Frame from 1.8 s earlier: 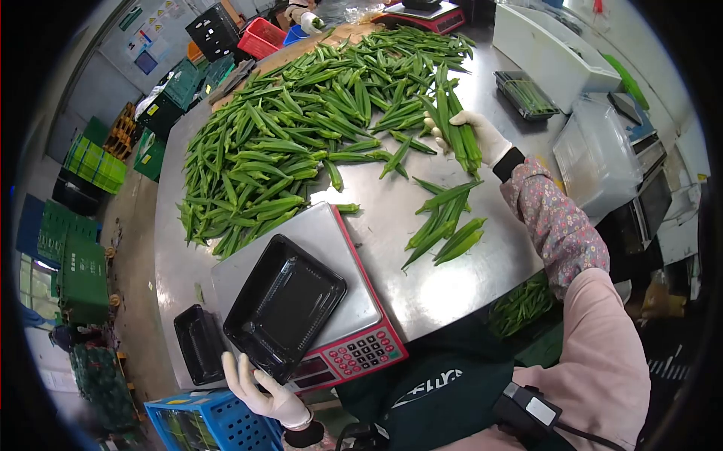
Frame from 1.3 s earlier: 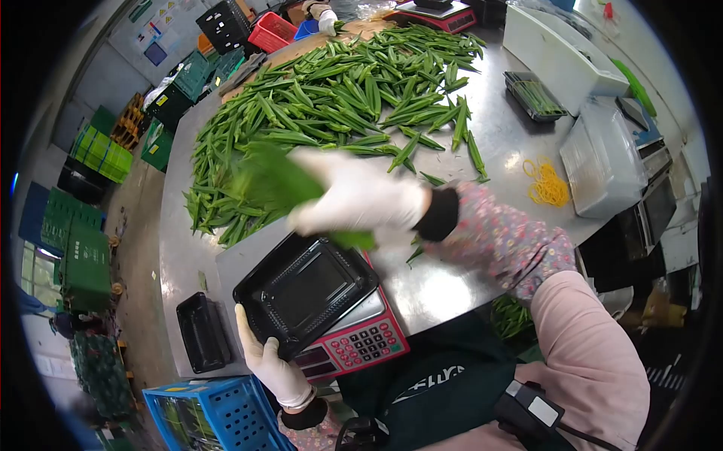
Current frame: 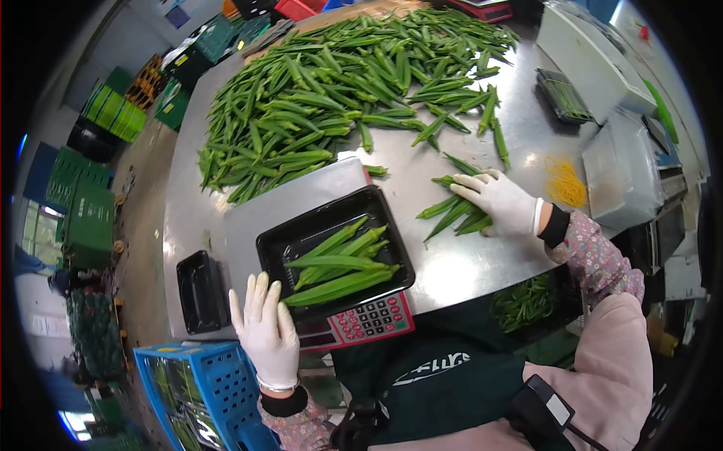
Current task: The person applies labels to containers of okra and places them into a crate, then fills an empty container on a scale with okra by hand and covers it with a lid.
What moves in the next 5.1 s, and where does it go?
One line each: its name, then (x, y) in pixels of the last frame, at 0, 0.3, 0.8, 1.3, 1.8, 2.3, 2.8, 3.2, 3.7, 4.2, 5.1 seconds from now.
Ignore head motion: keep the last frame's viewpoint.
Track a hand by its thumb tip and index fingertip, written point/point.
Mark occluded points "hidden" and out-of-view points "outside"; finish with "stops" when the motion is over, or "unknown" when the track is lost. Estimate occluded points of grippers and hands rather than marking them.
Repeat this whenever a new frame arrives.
black plastic tray: (334, 257) (334, 257) (334, 257) (334, 257) (334, 257) (334, 257) (317, 266) stops
small bunch of okra: (461, 209) (449, 204) (455, 174) (302, 246) stops
large okra pod: (341, 286) (340, 286) (246, 262) (212, 284) (302, 314) (320, 178) (293, 207) (293, 203) (290, 219) (317, 252) (330, 243)
slender okra pod: hidden hidden hidden hidden hidden hidden hidden (300, 238) (243, 285) (238, 302) (248, 308)
left hand: (275, 306)/(277, 285) (292, 310)/(289, 306) (202, 314)/(205, 291) (199, 343)/(200, 320) (240, 359)/(250, 353) (262, 327)/(232, 301) (295, 318)/(300, 305) (299, 280)/(288, 263) (218, 322)/(208, 310) (209, 342)/(205, 329) (217, 348)/(214, 334)
right hand: (487, 230)/(457, 186) (479, 226)/(453, 184) (471, 183)/(463, 164) (329, 243)/(303, 232) (309, 267)/(284, 230) (340, 215)/(329, 187) (317, 234)/(306, 212) (314, 235)/(306, 214) (314, 235)/(303, 214) (343, 273)/(315, 234) (368, 264)/(349, 208)

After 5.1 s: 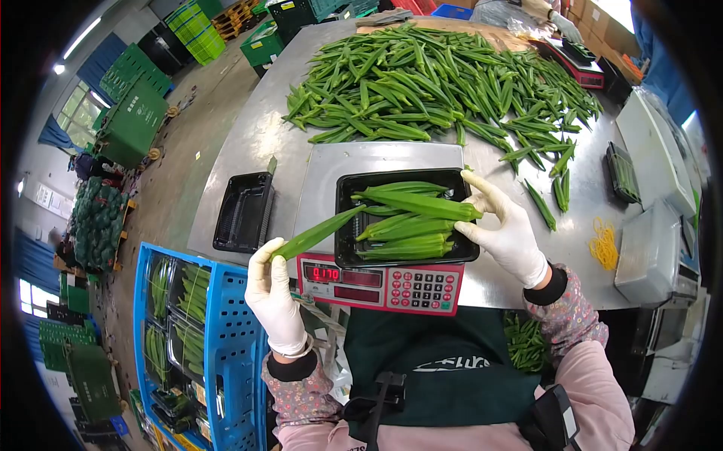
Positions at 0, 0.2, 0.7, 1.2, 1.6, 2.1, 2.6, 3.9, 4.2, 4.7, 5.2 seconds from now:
large okra pod: (420, 205) (426, 208) (432, 219) (429, 207) (426, 207) (407, 214) stops
slender okra pod: (316, 233) (318, 234) (337, 239) (345, 241) (341, 261) (350, 264) (355, 273) (402, 252) stops
a few okra pods: (552, 198) (552, 198) (552, 198) (552, 198) (552, 198) (552, 198) (552, 198) (559, 194) (562, 183) (491, 153) (404, 195)
left hand: (277, 256)/(279, 241) (278, 258)/(280, 243) (299, 262)/(300, 246) (305, 264)/(305, 250) (294, 270)/(301, 259) (300, 274)/(308, 264) (322, 286)/(315, 269) (305, 275)/(309, 257) (290, 272)/(296, 253) (266, 282)/(269, 264) (255, 299)/(259, 282)
right hand: (462, 229)/(465, 177) (467, 235)/(476, 178) (470, 255)/(487, 212) (463, 254)/(455, 238) (490, 230)/(488, 208) (462, 233)/(463, 211) (437, 245)/(432, 232) (542, 210)/(548, 204) (561, 192)/(568, 179) (497, 178)/(494, 138) (433, 161)/(433, 140)

